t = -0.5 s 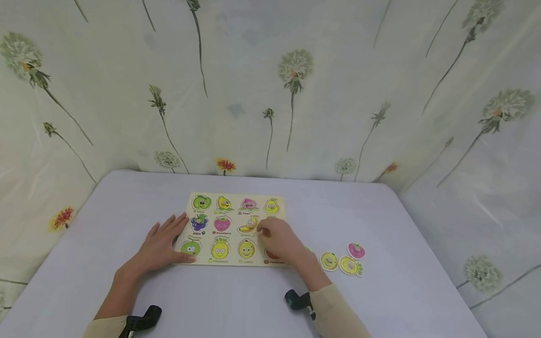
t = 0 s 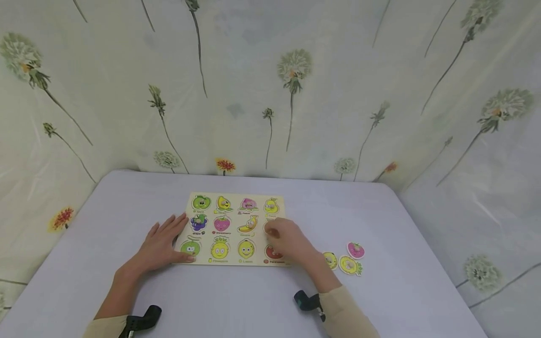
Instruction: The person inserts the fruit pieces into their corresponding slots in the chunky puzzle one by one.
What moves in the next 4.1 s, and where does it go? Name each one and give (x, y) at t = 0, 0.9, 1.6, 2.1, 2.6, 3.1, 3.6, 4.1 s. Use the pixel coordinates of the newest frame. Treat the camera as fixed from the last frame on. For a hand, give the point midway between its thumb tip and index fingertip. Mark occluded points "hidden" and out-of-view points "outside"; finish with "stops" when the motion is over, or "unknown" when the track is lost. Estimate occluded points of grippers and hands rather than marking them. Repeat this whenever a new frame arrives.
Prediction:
right hand: (277, 233) (293, 238) (304, 247) (308, 251) (308, 251) (309, 251) (307, 249) (303, 247)

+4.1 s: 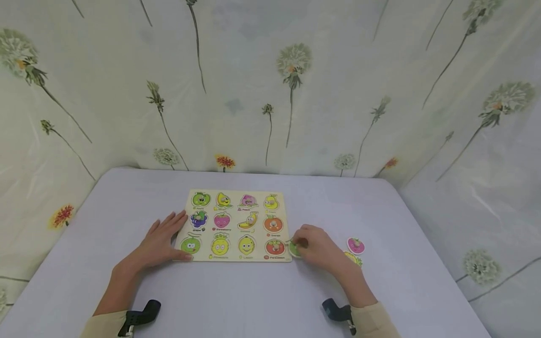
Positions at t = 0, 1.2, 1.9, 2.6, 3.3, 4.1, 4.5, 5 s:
green watermelon puzzle piece: (297, 248) (273, 246) (253, 248) (240, 248) (229, 248) (219, 247) (214, 248) (207, 247)
right hand: (303, 243) (281, 243) (264, 245) (250, 245) (240, 243) (229, 243) (225, 243) (218, 241)

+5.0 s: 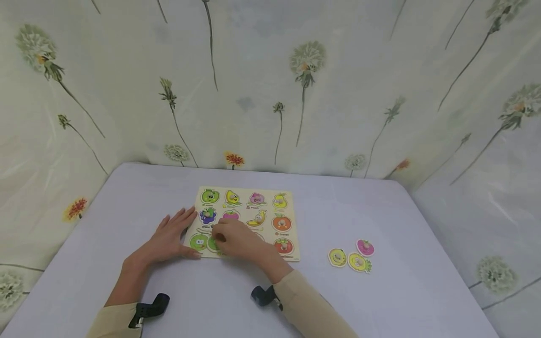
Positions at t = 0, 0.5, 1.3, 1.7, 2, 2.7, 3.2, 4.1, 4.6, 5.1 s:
green watermelon puzzle piece: (216, 244) (207, 243) (199, 241) stops
right hand: (227, 238) (219, 237) (213, 237) (212, 238) (212, 238) (221, 235) (232, 235) (256, 234) (271, 230) (284, 234)

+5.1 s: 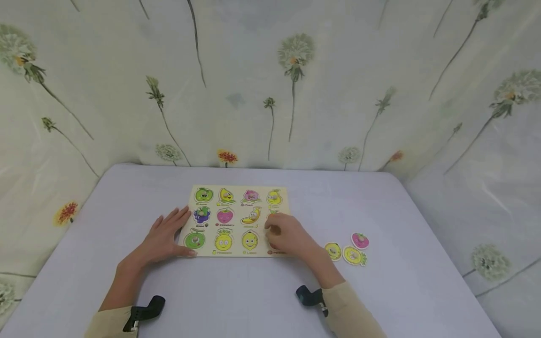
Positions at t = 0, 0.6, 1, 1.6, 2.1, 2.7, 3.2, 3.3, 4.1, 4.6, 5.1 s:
yellow lemon puzzle piece: (333, 251) (333, 251) (333, 251) (333, 251) (333, 251) (333, 251) (334, 251) (334, 251) (332, 250) (328, 247) (320, 245)
right hand: (278, 230) (289, 231) (297, 229) (309, 232) (319, 235) (333, 238) (339, 246) (340, 246) (341, 246) (336, 243) (329, 241)

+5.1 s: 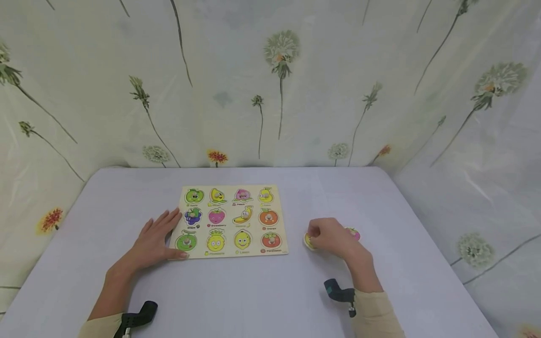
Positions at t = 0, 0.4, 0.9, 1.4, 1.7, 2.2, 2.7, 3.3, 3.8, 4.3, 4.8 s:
yellow lemon puzzle piece: (312, 241) (306, 241) (298, 239) (291, 239) (286, 239) (280, 238) (273, 238) (265, 238) (257, 238) (251, 239) (246, 240)
right hand: (321, 237) (313, 237) (304, 236) (298, 235) (294, 236) (289, 236) (283, 236) (276, 235) (268, 237) (262, 236) (257, 236)

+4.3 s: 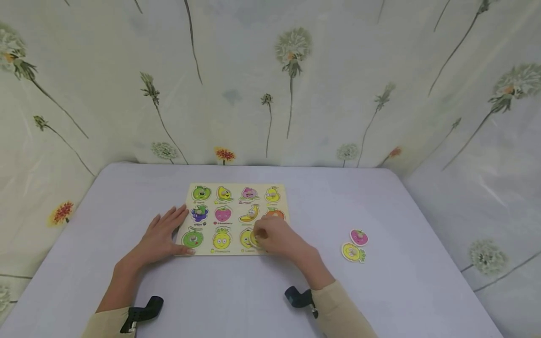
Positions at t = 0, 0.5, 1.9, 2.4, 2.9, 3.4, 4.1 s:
right hand: (268, 236) (263, 236) (258, 236) (263, 234) (279, 230) (294, 224) (310, 222)

